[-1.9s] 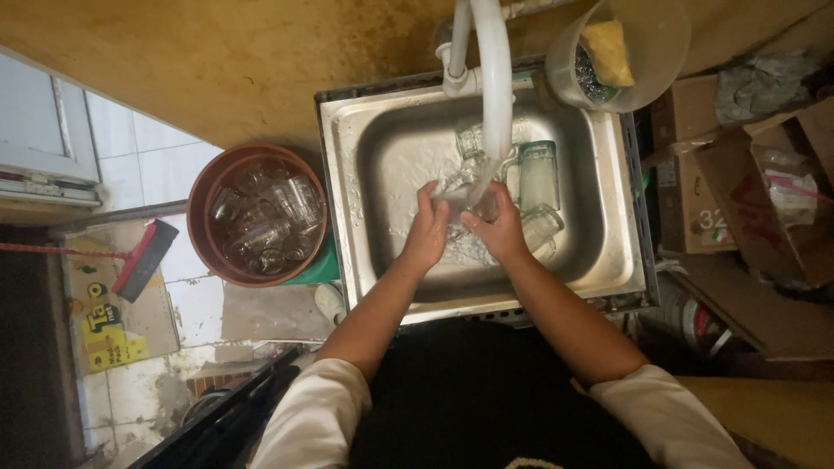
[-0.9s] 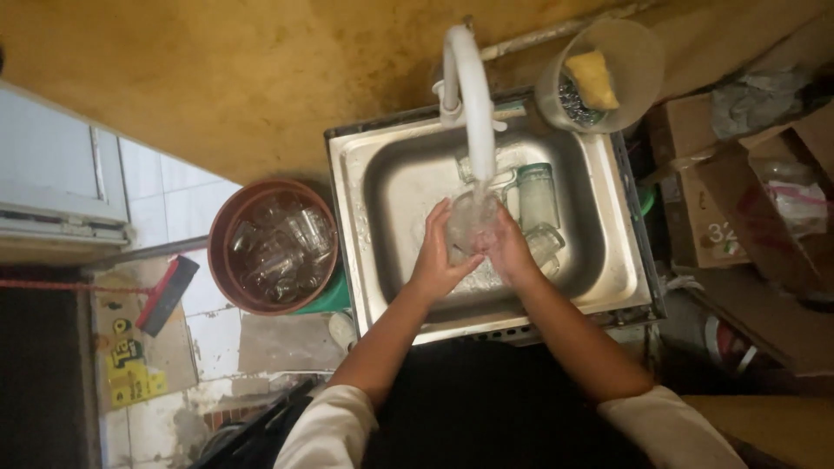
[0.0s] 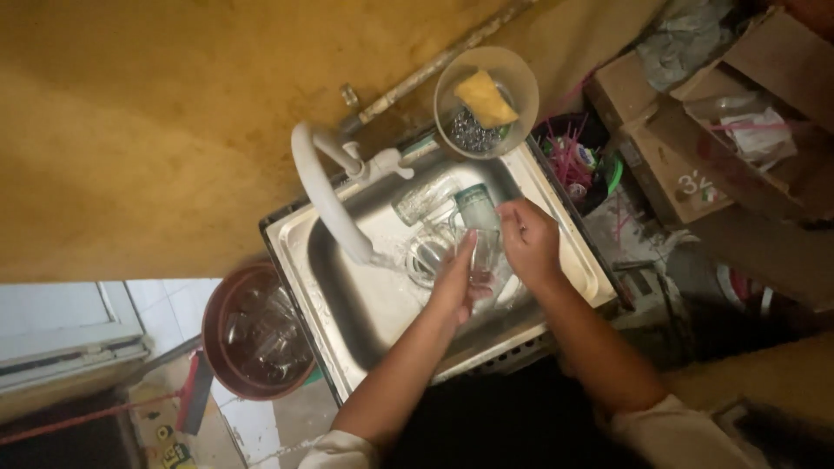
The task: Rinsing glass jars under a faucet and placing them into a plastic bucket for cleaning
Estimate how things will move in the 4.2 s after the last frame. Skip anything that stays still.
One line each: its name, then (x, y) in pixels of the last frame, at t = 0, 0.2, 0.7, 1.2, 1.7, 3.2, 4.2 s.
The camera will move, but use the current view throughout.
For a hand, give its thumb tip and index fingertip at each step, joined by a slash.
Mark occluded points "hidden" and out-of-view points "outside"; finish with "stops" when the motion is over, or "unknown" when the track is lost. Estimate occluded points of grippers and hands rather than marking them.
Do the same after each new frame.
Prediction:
small clear drinking glass: (481, 258) (495, 253) (492, 228) (497, 220) (481, 212) (462, 229) (470, 243)
yellow and green sponge: (485, 100) (485, 100) (476, 89) (478, 89) (471, 132) (482, 214) (495, 212)
left hand: (472, 228)/(457, 247) (473, 215)/(501, 239) (459, 209)/(502, 228) (466, 199)/(499, 215) (491, 211)/(474, 194) (486, 229)/(455, 200) (442, 226)/(463, 227)
right hand: (504, 206)/(494, 213) (512, 183)/(500, 181) (484, 112)/(478, 101) (487, 123)/(477, 108) (490, 165)/(490, 142) (458, 239)/(454, 227) (462, 218)/(463, 216)

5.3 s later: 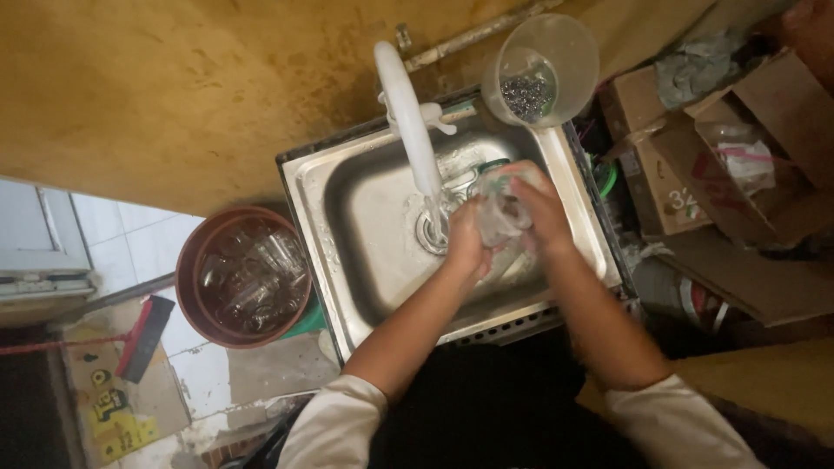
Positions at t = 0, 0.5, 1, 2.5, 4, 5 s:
small clear drinking glass: (498, 219) (490, 208) (441, 216) (439, 240) (431, 254) (427, 247)
yellow and green sponge: (502, 190) (498, 192) (560, 93) stops
left hand: (482, 196)/(492, 207) (470, 193)/(474, 186) (435, 204)/(450, 206) (417, 243)/(430, 245) (404, 264)/(388, 233) (439, 299)/(392, 225)
right hand: (508, 176)/(500, 167) (488, 201)/(500, 176) (421, 228)/(439, 213) (417, 263)/(432, 230) (421, 275)/(434, 240) (422, 273)/(435, 233)

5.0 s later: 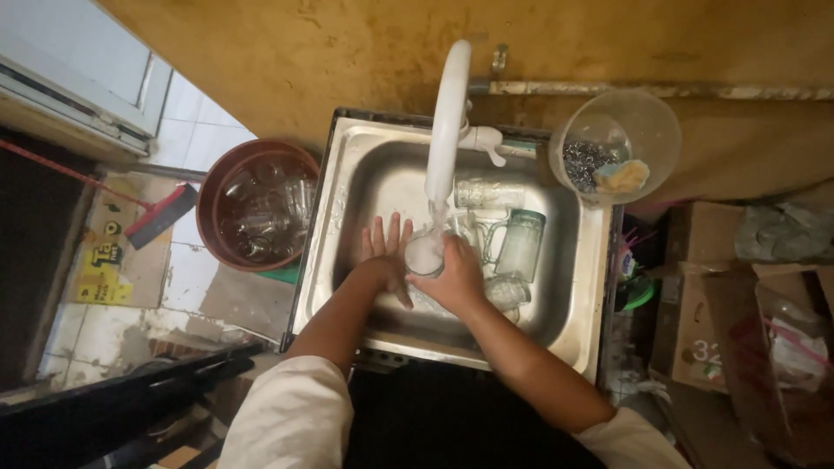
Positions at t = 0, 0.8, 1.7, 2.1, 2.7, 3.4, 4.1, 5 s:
small clear drinking glass: (425, 255) (426, 248) (425, 245) (427, 243) (429, 250) (427, 252) (432, 257) (442, 244)
left hand: (411, 310)/(407, 221) (429, 277)/(411, 217) (432, 269)/(410, 213) (429, 271)/(412, 211) (423, 277)/(413, 224) (443, 278)/(427, 242) (446, 281)/(436, 249) (460, 255)/(442, 226)
right hand: (407, 276)/(440, 246) (403, 270)/(441, 245) (406, 269)/(437, 230) (409, 267)/(439, 229) (407, 274)/(437, 246) (407, 276)/(437, 233) (421, 272)/(444, 271) (474, 234)/(475, 237)

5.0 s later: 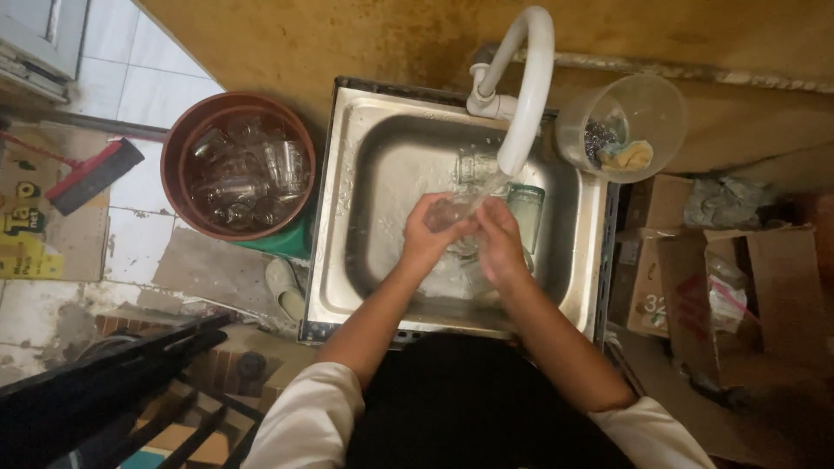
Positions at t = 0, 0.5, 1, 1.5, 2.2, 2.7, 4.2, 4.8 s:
small clear drinking glass: (451, 215) (456, 224) (458, 222) (460, 221) (459, 227) (458, 223) (448, 220) (445, 234)
left hand: (472, 225)/(451, 196) (440, 207)/(454, 213) (447, 207)/(461, 227) (448, 204)/(464, 208) (454, 208)/(471, 213) (447, 204)/(463, 210) (437, 201)/(438, 200) (430, 213)/(448, 218)
right hand: (481, 204)/(481, 207) (431, 243)/(452, 236) (430, 238)/(452, 242) (439, 248)/(458, 242) (431, 244)/(457, 251) (429, 241)/(457, 248) (440, 234)/(445, 239) (431, 253)/(445, 233)

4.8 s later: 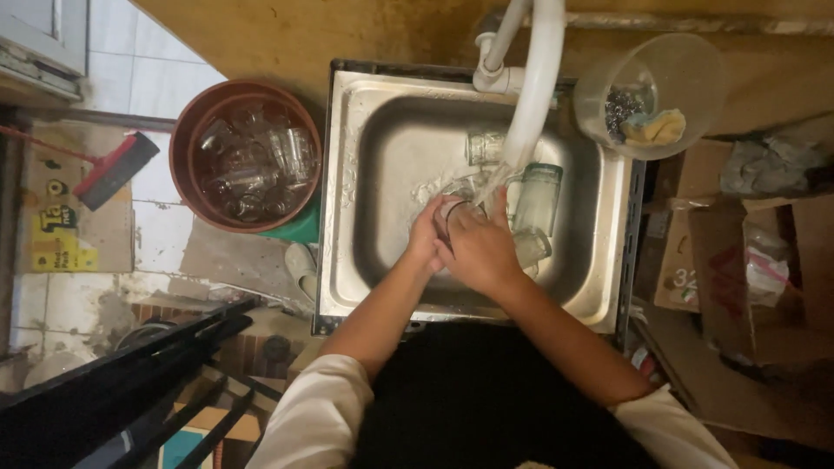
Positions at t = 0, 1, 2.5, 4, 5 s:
small clear drinking glass: (455, 218) (455, 213) (455, 206) (463, 201) (464, 196)
left hand: (439, 195)/(458, 199) (443, 192)/(458, 216) (444, 185)/(454, 199) stops
right hand: (439, 240)/(453, 218) (432, 228)/(456, 242) (439, 228)/(455, 238) (447, 233)/(459, 225) (447, 217)/(443, 209)

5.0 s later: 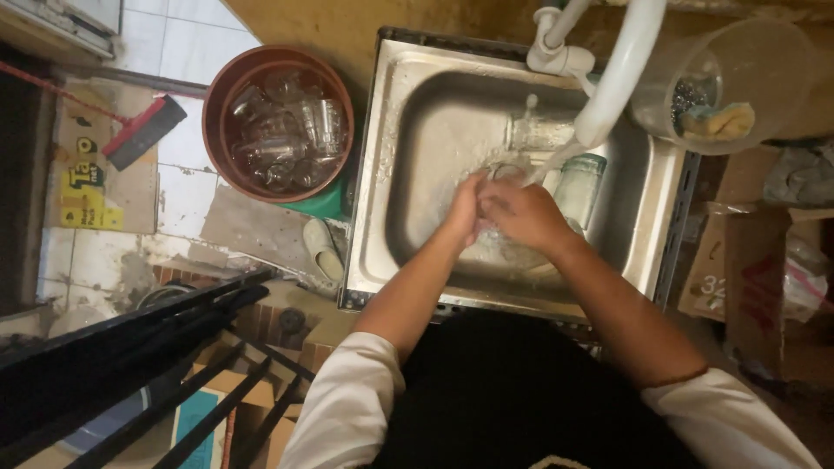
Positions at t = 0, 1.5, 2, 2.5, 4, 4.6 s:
small clear drinking glass: (502, 186) (500, 188) (496, 202) (492, 196) (499, 192) (508, 182)
left hand: (486, 170)/(498, 179) (490, 172)/(495, 191) (483, 182)/(495, 196) (488, 181)/(500, 195) (517, 204)/(496, 179) (515, 172)/(513, 159)
right hand: (485, 206)/(480, 197) (474, 209)/(479, 204) (484, 209)/(488, 209) (488, 220)/(487, 215) (517, 164)/(504, 187) (537, 151)/(520, 169)

